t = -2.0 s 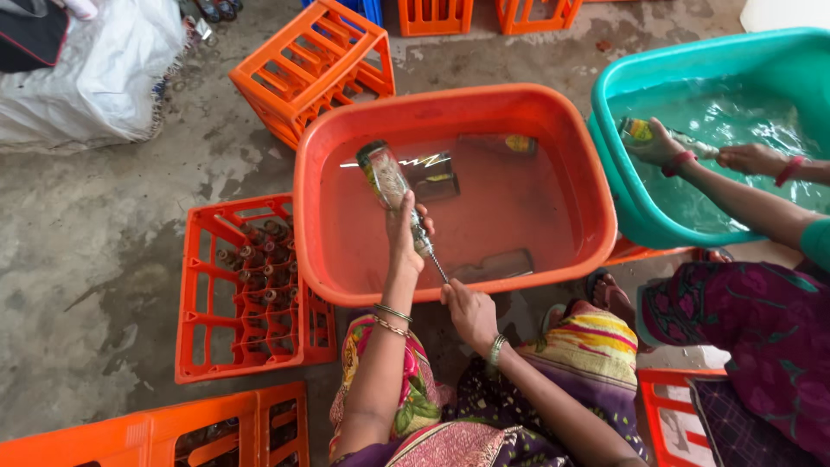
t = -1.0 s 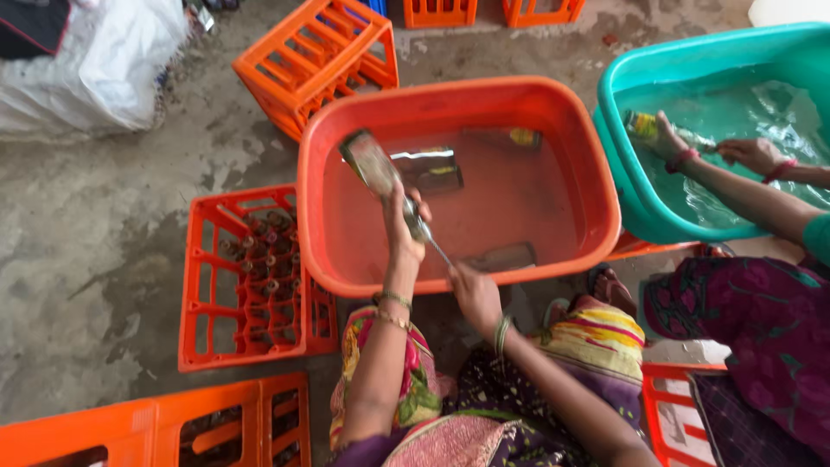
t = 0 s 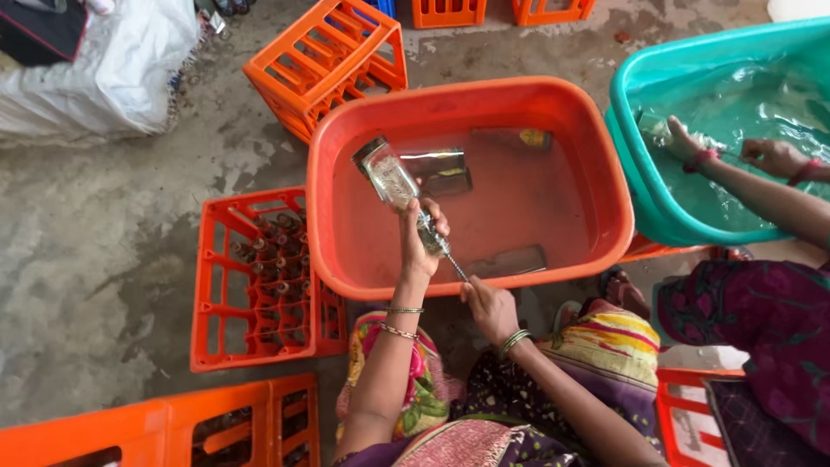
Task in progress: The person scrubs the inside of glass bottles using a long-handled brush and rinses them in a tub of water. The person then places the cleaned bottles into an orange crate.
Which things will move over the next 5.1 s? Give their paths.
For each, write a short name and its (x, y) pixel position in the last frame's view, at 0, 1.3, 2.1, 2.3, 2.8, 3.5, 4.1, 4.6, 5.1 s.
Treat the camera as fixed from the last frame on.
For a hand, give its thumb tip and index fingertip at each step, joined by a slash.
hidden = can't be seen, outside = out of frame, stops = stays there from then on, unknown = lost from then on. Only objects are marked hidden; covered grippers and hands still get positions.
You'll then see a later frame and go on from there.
glass bottle with yellow label: (399, 191) (390, 215) (399, 213) (405, 219) (412, 222) (427, 217) (420, 217) (391, 213) (388, 211)
wire-handled bottle brush: (442, 249) (416, 257) (428, 259) (426, 271) (445, 257) (437, 269) (441, 255) (428, 253) (429, 262)
left hand: (410, 198)/(416, 179) (362, 192)/(396, 185) (358, 197)/(414, 190) (369, 195)/(417, 188) (389, 201)/(409, 202) (393, 198)/(448, 191) (401, 189)/(425, 194) (362, 188)/(382, 185) (364, 185)/(386, 184)
right hand: (456, 275)/(457, 287) (436, 282)/(431, 295) (446, 277)/(446, 293) (441, 292)/(436, 310) (465, 275)/(470, 277) (446, 291)/(441, 305) (456, 278)/(448, 294) (461, 281)/(461, 282) (457, 295)/(453, 302)

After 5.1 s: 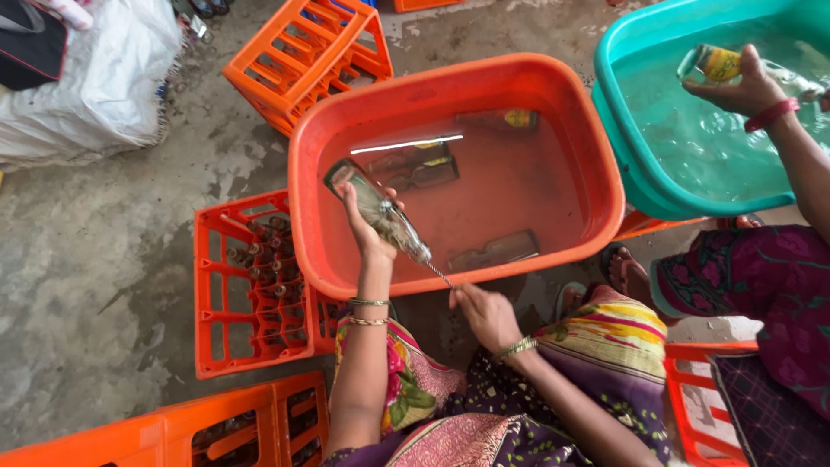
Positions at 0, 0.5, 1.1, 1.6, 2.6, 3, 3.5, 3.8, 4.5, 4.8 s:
glass bottle with yellow label: (375, 209) (373, 202) (380, 198) (394, 206) (372, 198) (388, 189) (388, 215) (386, 221) (390, 215) (390, 206)
wire-handled bottle brush: (421, 257) (417, 250) (424, 248) (439, 250) (421, 255) (423, 235) (433, 259) (433, 265) (438, 260) (448, 246)
left hand: (347, 186)/(371, 182) (350, 187)/(375, 183) (360, 186)/(390, 187) (365, 188)/(388, 185) (337, 196)/(381, 170) (378, 195)/(378, 176) (375, 186)/(383, 188) (374, 189)/(380, 186) (372, 183)/(379, 185) (373, 182)/(378, 183)
right hand: (452, 288)/(449, 295) (451, 286)/(453, 293) (458, 286)/(459, 295) (464, 285)/(461, 298) (453, 288)/(453, 307) (445, 254)/(442, 259) (455, 287)/(455, 295) (452, 284)/(452, 290) (458, 284)/(455, 294) (478, 284)/(475, 293)

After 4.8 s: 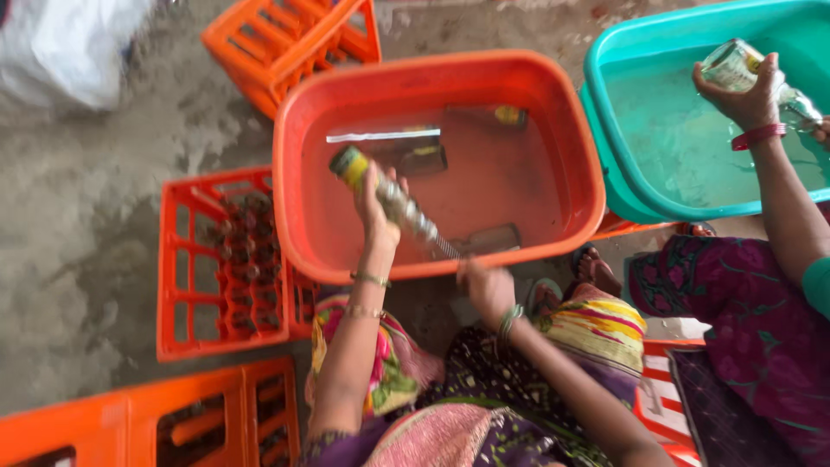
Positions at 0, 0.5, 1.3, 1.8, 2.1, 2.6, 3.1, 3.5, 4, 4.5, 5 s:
glass bottle with yellow label: (380, 193) (379, 203) (389, 187) (386, 197) (388, 193) (379, 188) (400, 188) (407, 186) (421, 188) (442, 177) (419, 165)
wire-handled bottle brush: (434, 239) (427, 255) (427, 240) (430, 251) (430, 249) (424, 240) (424, 249) (443, 234) (450, 225) (460, 221) (438, 229)
left hand: (365, 167)/(369, 168) (371, 166)/(379, 171) (376, 166)/(387, 170) (373, 165)/(384, 167) (375, 164)/(387, 165) (367, 166)/(379, 167) (394, 167)/(399, 168) (399, 160)/(407, 169) (419, 173)/(429, 183) (437, 165)/(446, 167) (406, 166)/(429, 167)
right hand: (462, 278)/(458, 287) (447, 282)/(442, 289) (445, 278)/(444, 291) (442, 272)/(438, 285) (447, 271)/(444, 285) (447, 278)/(441, 286) (433, 280)/(432, 294) (459, 260)/(459, 272) (464, 237)/(468, 244) (470, 243)/(464, 252) (447, 267)/(442, 277)

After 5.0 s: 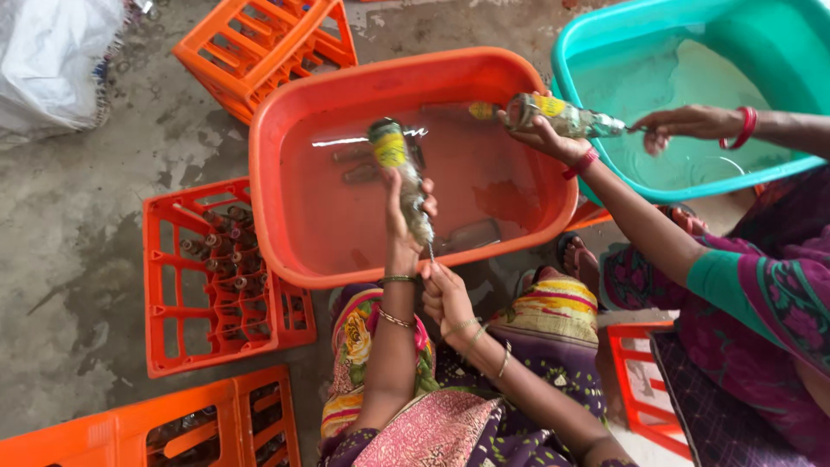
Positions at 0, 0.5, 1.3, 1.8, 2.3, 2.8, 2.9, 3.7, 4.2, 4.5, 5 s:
glass bottle with yellow label: (401, 175) (423, 190) (413, 227) (470, 218) (472, 223) (461, 239) (461, 239) (474, 253) stops
wire-handled bottle brush: (424, 236) (431, 241) (410, 258) (418, 275) (420, 268) (421, 273) (421, 273) (425, 263) stops
glass bottle with yellow label: (560, 117) (560, 117) (560, 117) (664, 126) (659, 122) (454, 194) (442, 199) (413, 195) (386, 204) stops
wire-handled bottle brush: (620, 127) (620, 127) (620, 127) (725, 110) (774, 53) (541, 171) (531, 187) (459, 221) (437, 223) (422, 241) (438, 215)
left hand: (388, 177)/(411, 176) (400, 180)/(402, 180) (379, 219)/(381, 221) (432, 226)/(424, 224) (445, 237)/(426, 219) (453, 251)/(442, 218) (455, 248)/(441, 223) (420, 194)/(419, 187) (380, 192)/(390, 193) (366, 200)/(402, 184) (369, 199)/(386, 192)
right hand: (435, 272)/(431, 283) (445, 273)/(440, 273) (765, 155)/(775, 130) (676, 140)/(679, 87) (673, 79)/(676, 82) (511, 159)/(520, 157) (498, 180)/(506, 177) (446, 235)/(459, 208) (456, 230)/(459, 229) (443, 246)/(437, 264) (465, 223)/(466, 221)

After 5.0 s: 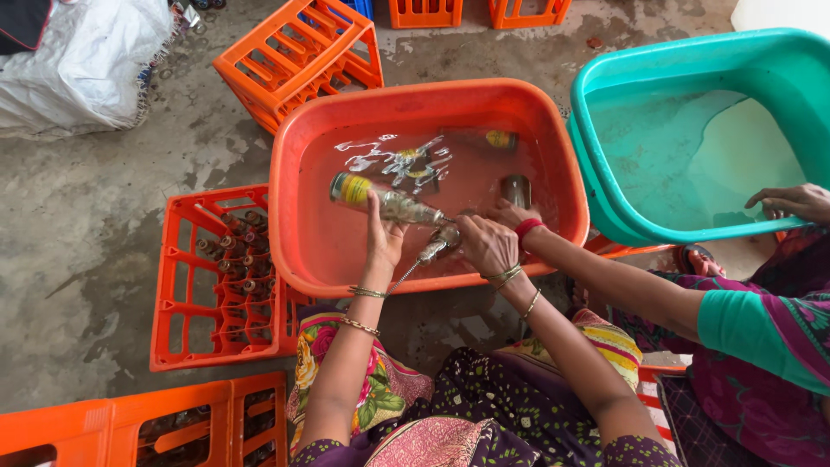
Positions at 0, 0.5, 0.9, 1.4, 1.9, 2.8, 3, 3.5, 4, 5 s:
glass bottle with yellow label: (384, 202) (367, 198) (380, 181) (365, 187) (381, 182) (373, 188) (375, 187) (365, 168) (362, 181) (360, 196)
wire-handled bottle brush: (434, 217) (398, 249) (428, 211) (396, 238) (417, 234) (411, 229) (416, 240) (408, 228) (406, 243) (405, 258)
left hand: (370, 197)/(389, 192) (341, 193)/(387, 186) (359, 188)/(385, 176) (339, 182)/(386, 177) (363, 175)/(395, 180) (355, 178)/(385, 182) (355, 172)/(384, 180) (349, 171)/(382, 174) (344, 168)/(379, 171) (343, 174)/(379, 174)
right hand: (462, 229)/(462, 227) (423, 267)/(419, 282) (452, 229)/(454, 228) (410, 258)/(408, 276) (434, 260)/(433, 275) (431, 263)/(435, 268) (439, 277)/(438, 281) (441, 277)/(445, 281) (429, 280)/(429, 297) (436, 292)/(436, 295)

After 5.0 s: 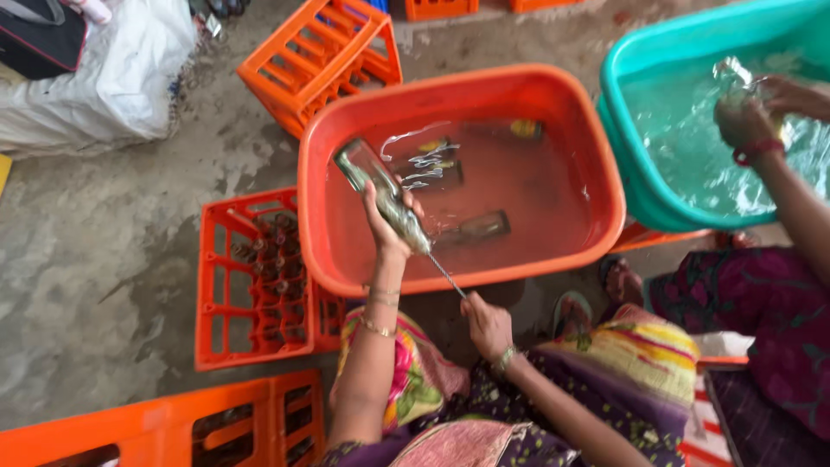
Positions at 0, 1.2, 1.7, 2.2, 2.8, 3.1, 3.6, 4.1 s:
glass bottle with yellow label: (381, 195) (383, 176) (402, 160) (399, 166) (396, 157) (413, 171) (402, 176) (423, 176)
wire-handled bottle brush: (429, 254) (425, 227) (432, 212) (441, 210) (430, 208) (448, 222) (439, 211) (439, 229)
left hand: (363, 174)/(398, 172) (369, 161)/(392, 173) (412, 155)/(415, 168) (413, 160)/(409, 165) (411, 154)/(399, 155) (425, 163)/(421, 166) (409, 168)/(412, 177) (431, 162)/(435, 173)
right hand: (461, 287)/(462, 290) (445, 249)/(443, 256) (444, 228)/(443, 236) (447, 233)/(455, 238) (443, 229)/(443, 237) (458, 240)/(460, 248) (458, 229)/(458, 227) (445, 255)/(442, 264)

